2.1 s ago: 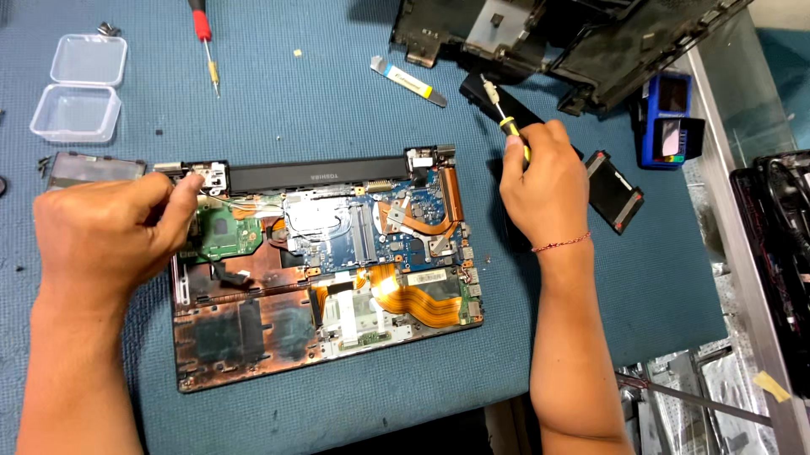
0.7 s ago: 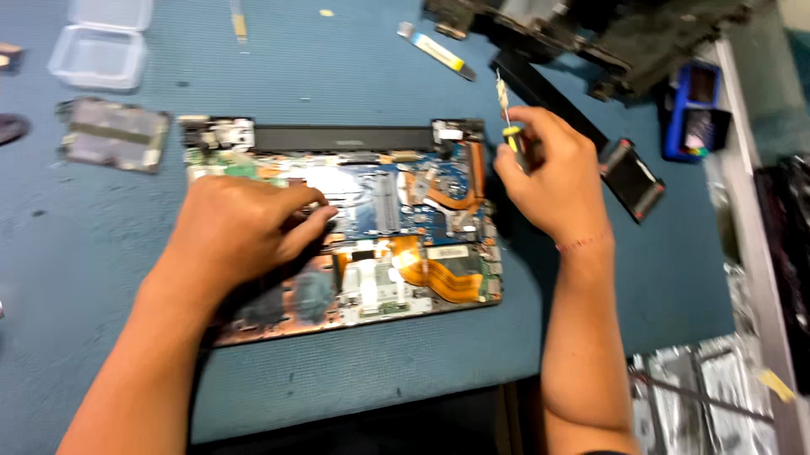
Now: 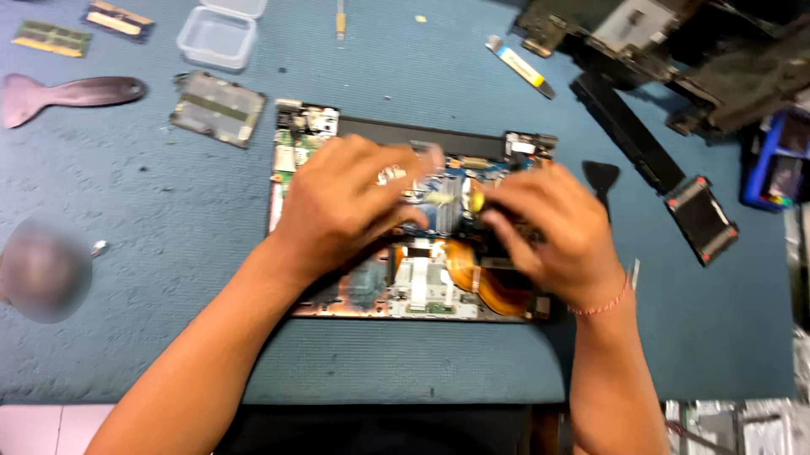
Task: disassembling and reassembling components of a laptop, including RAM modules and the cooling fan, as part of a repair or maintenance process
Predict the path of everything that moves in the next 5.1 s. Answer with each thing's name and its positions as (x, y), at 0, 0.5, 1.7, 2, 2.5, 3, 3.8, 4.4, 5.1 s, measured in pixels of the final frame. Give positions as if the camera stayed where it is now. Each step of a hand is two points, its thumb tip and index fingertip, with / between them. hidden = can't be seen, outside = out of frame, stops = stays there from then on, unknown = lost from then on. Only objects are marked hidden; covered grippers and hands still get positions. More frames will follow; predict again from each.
yellow and black screwdriver: (473, 200) (589, 148) (564, 158) stops
left hand: (432, 219)/(437, 155) (363, 159)/(364, 147) (388, 265)/(388, 235) (404, 321)/(422, 269) (408, 311)/(415, 291) (409, 271)/(433, 257) (411, 273)/(434, 257) (411, 272)/(433, 258) (354, 299)/(356, 300)
right hand: (482, 213)/(482, 190) (587, 159)/(590, 148) (573, 155)/(583, 143) (565, 156)/(572, 142) (530, 191)/(531, 176) (421, 327)/(419, 307) (428, 306)/(432, 298) (412, 304)/(424, 299) (477, 311)/(482, 303)

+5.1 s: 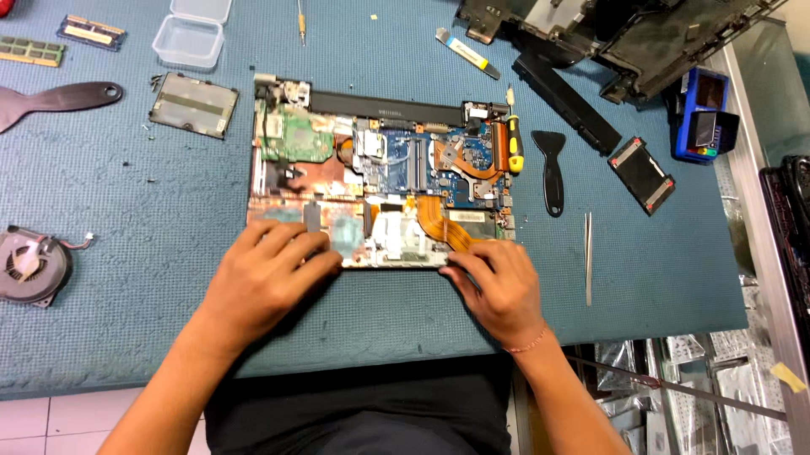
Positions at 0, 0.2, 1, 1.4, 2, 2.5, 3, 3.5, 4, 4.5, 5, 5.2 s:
opened Toshiba laptop: (382, 181) (381, 160) (379, 146) stops
metal tweezers: (589, 258) (589, 258) (597, 238) (555, 216) (481, 177) (440, 191) (437, 210) (479, 170) stops
left hand: (331, 258)/(333, 259) (335, 233)/(331, 236) (379, 201)/(391, 195) (381, 167)/(384, 164) (397, 184)/(399, 179) (390, 183)/(384, 185) (394, 197)/(388, 194) (399, 208)/(395, 209) (403, 211)/(406, 207) (403, 209)/(397, 208) (401, 214)/(399, 210) (401, 218)/(399, 213)
right hand: (445, 264)/(449, 256) (447, 238)/(453, 227) (592, 249)/(593, 244) (433, 204)/(419, 191) (452, 200)/(439, 202) (404, 209)/(408, 208) (399, 217)/(405, 212) (434, 186)/(444, 183) stops

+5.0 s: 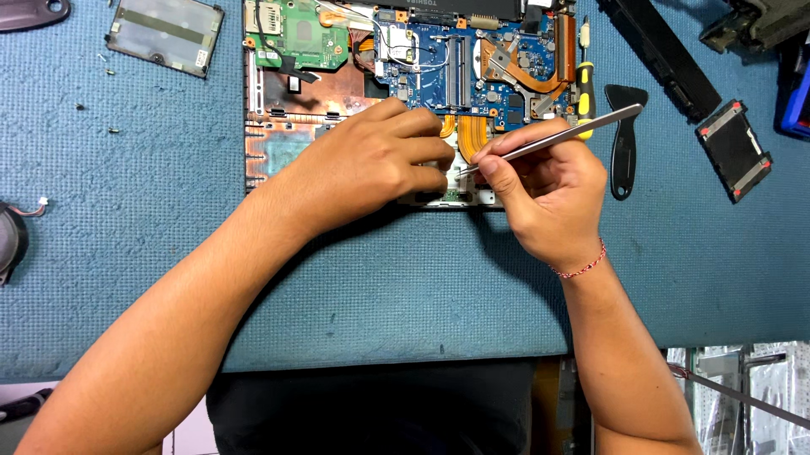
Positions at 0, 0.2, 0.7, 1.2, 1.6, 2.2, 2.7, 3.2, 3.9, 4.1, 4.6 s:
metal tweezers: (553, 139) (553, 139) (552, 140) (513, 158) (512, 159) (509, 157) (494, 164) (493, 166) (641, 117) (748, 94) (690, 188)
left hand: (436, 187)/(434, 181) (436, 191)/(433, 184) (435, 179)/(442, 162) (437, 179)/(433, 174) (433, 178)/(426, 173) (433, 173)/(423, 169) (433, 173)/(422, 166) (432, 173)/(421, 166) (433, 175)/(426, 171) (405, 146)/(416, 114) (362, 111)/(359, 76)
right hand: (482, 157)/(497, 153) (481, 157)/(497, 152) (484, 157)/(497, 156) (455, 180)/(462, 178) (456, 179)/(462, 179) (462, 175)/(467, 172) (439, 181)/(447, 180) (436, 182)/(443, 183) (572, 107)/(591, 112) (685, 84)/(690, 90) (667, 206)/(675, 214)

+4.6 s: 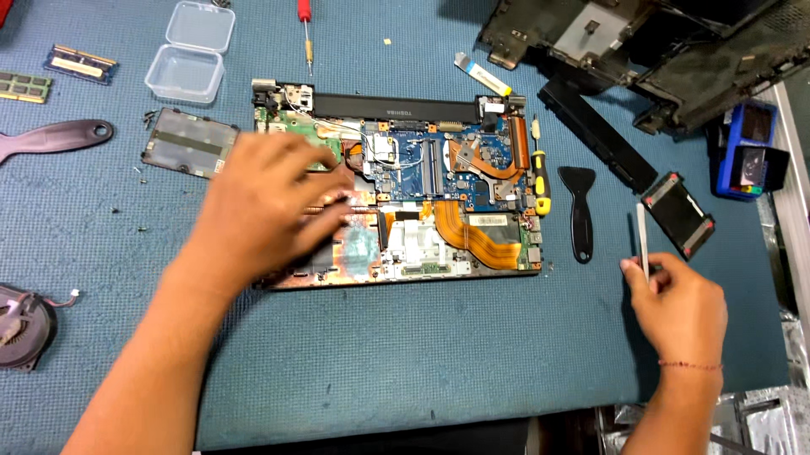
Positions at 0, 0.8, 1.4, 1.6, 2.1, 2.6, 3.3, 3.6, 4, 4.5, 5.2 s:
blue RAM module: (80, 63) (80, 63) (80, 63) (80, 63) (80, 63) (80, 63) (80, 63) (80, 63) (80, 63) (67, 51) (404, 160)
left hand: (352, 207)/(349, 181) (317, 160)/(281, 107) (278, 142)/(271, 99) (284, 149)/(301, 120) (258, 126)/(263, 98) (242, 117)/(253, 95) (238, 132)/(249, 122) (247, 137)/(244, 125) (274, 157)/(289, 159) (277, 143)/(252, 127) (418, 200)/(391, 134)
right hand: (628, 265)/(637, 272) (576, 222)/(597, 196) (409, 177)/(405, 174) (411, 181)/(408, 175) (556, 157)/(553, 140) (553, 164)/(549, 143) (541, 206)/(536, 186) (523, 171)/(527, 142) (104, 72)/(104, 54) (93, 64)/(97, 55) (398, 185)/(431, 187)

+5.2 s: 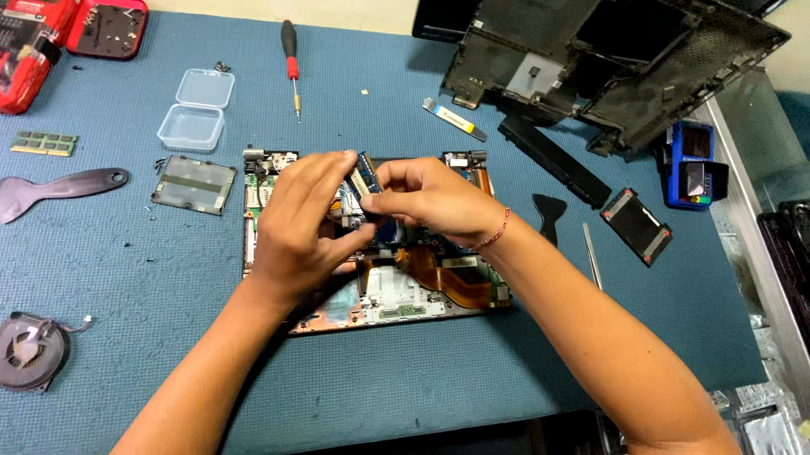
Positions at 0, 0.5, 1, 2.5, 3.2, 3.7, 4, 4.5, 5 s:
blue RAM module: (364, 181) (346, 172) (308, 159) (384, 218) stops
left hand: (379, 214)/(349, 159) (360, 209)/(328, 136) (332, 198)/(280, 120) (393, 256)/(387, 191) (385, 251)/(381, 194) (382, 249)/(381, 199) (386, 252)/(384, 196) (379, 247)/(380, 187) (381, 234)/(381, 190)
right hand: (362, 203)/(391, 203) (386, 212)/(385, 207) (361, 222)/(376, 216) (458, 181)/(457, 162) (436, 204)/(434, 188) (439, 204)/(435, 187) (438, 205)/(436, 186) (430, 213)/(424, 195) (428, 211)/(424, 197)

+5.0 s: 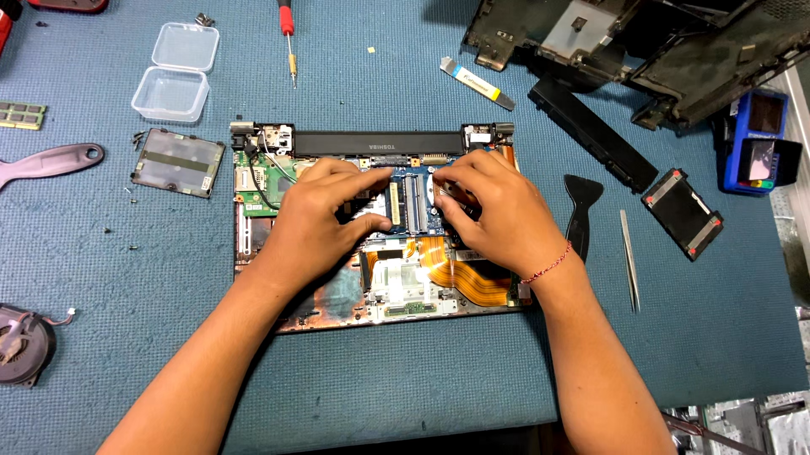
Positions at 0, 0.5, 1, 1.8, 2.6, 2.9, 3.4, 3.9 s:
green RAM module: (16, 115) (16, 115) (16, 115) (16, 115) (303, 125) (403, 212) (405, 231) (406, 202)
left hand: (388, 222)/(390, 173) (384, 225)/(386, 172) (385, 230)/(382, 191) (297, 160)/(306, 159) (329, 186)/(258, 100) (402, 246)/(381, 171) (415, 260)/(400, 189) (411, 224)/(402, 170)
right hand: (443, 198)/(439, 180) (443, 196)/(437, 180) (443, 197)/(439, 179) (20, 124)/(23, 111) (321, 122)/(324, 130) (415, 212)/(398, 216) (413, 237)/(393, 244) (525, 150)/(499, 138)

